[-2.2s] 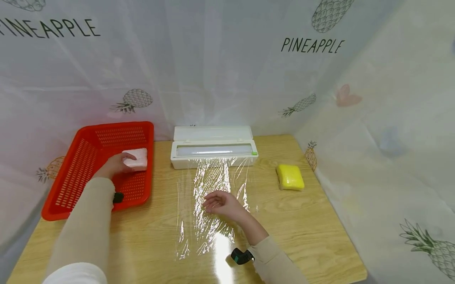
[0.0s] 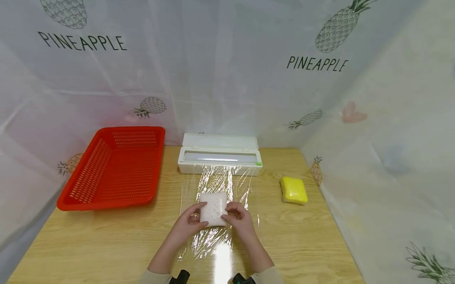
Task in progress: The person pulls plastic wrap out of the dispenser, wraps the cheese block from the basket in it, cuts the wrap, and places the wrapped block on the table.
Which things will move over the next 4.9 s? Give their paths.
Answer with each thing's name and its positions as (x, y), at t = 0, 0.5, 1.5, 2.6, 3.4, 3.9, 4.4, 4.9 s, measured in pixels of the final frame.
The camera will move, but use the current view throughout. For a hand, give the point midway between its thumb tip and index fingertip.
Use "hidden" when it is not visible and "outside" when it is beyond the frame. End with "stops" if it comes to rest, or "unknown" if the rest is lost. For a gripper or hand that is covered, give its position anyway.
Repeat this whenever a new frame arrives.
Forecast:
left hand: (206, 216) (208, 217) (205, 220) (176, 262) (174, 263) (174, 258) (173, 247) (175, 228)
right hand: (223, 216) (227, 220) (229, 216) (262, 252) (263, 258) (265, 254) (267, 244) (267, 223)

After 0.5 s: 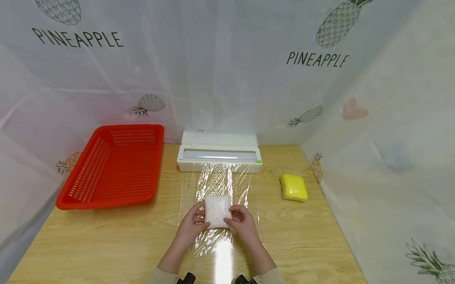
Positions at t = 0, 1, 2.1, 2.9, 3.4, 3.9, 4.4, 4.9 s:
left hand: (207, 215) (205, 218) (176, 260) (174, 262) (174, 257) (173, 246) (174, 227) (176, 212)
right hand: (227, 218) (229, 214) (262, 250) (263, 256) (265, 251) (267, 242) (267, 221) (263, 210)

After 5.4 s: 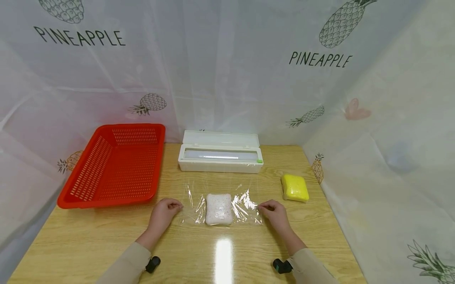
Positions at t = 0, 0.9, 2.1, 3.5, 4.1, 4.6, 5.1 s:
white square cheese block: (219, 209) (219, 209) (219, 209) (220, 210) (219, 207) (219, 200) (220, 194)
clear plastic wrap sheet: (220, 202) (220, 202) (220, 202) (220, 200) (220, 199) (221, 194) (221, 190)
left hand: (181, 209) (184, 211) (182, 224) (215, 225) (213, 220) (214, 210) (215, 200)
right hand: (260, 209) (259, 211) (260, 222) (220, 225) (221, 219) (223, 206) (224, 200)

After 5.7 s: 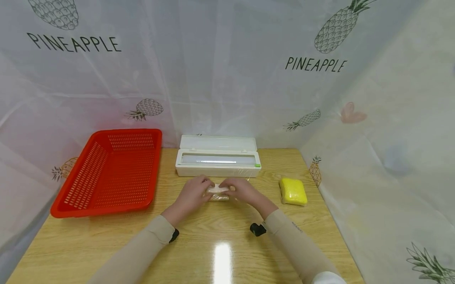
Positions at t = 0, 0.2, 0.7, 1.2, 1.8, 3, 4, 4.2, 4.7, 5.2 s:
left hand: (213, 194) (212, 192) (213, 188) (213, 184) (211, 182) (190, 192) (186, 187) (186, 185) (184, 185) (186, 182)
right hand: (221, 193) (220, 190) (221, 184) (222, 184) (225, 181) (246, 195) (252, 189) (251, 189) (253, 188) (251, 184)

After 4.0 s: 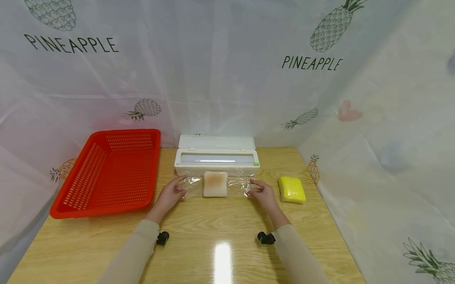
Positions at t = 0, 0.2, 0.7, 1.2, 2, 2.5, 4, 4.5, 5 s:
left hand: (185, 186) (184, 185) (183, 185) (185, 182) (186, 189) (185, 189) (233, 169) (248, 166) (254, 164)
right hand: (251, 188) (250, 188) (252, 186) (250, 183) (251, 190) (249, 192) (257, 164) stops

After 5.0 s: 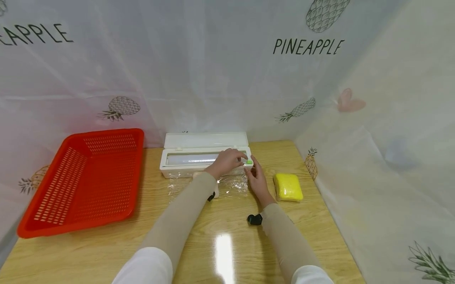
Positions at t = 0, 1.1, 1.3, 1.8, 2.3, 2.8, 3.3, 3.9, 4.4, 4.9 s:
green slide cutter: (249, 162) (249, 161) (248, 161) (246, 161) (237, 162) (227, 162) (211, 163) (197, 164) (185, 164) (178, 165)
left hand: (247, 164) (249, 163) (248, 164) (247, 163) (238, 164) (227, 165) (211, 166) (196, 167) (183, 168) (176, 169)

